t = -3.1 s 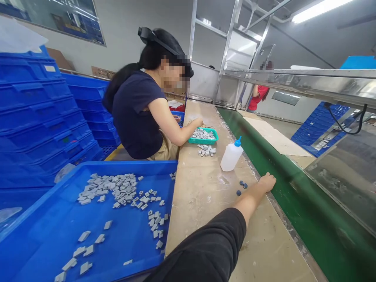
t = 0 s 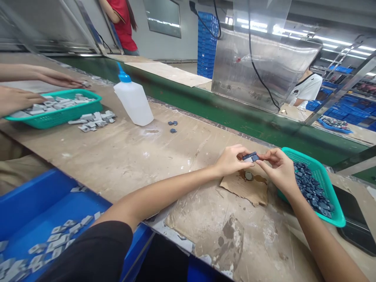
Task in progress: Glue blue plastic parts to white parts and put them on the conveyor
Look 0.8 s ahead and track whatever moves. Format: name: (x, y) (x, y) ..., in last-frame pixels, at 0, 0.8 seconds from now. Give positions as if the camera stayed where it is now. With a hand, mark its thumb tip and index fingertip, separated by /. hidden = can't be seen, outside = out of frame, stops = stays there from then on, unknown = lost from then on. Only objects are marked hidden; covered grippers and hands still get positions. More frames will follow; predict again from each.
white plastic part with dark blue top: (248, 158) (261, 162)
small round blue plastic part: (254, 157) (269, 164)
left hand: (255, 165)/(254, 156) (263, 167)/(270, 157)
right hand: (258, 160)/(266, 158) (273, 163)/(260, 148)

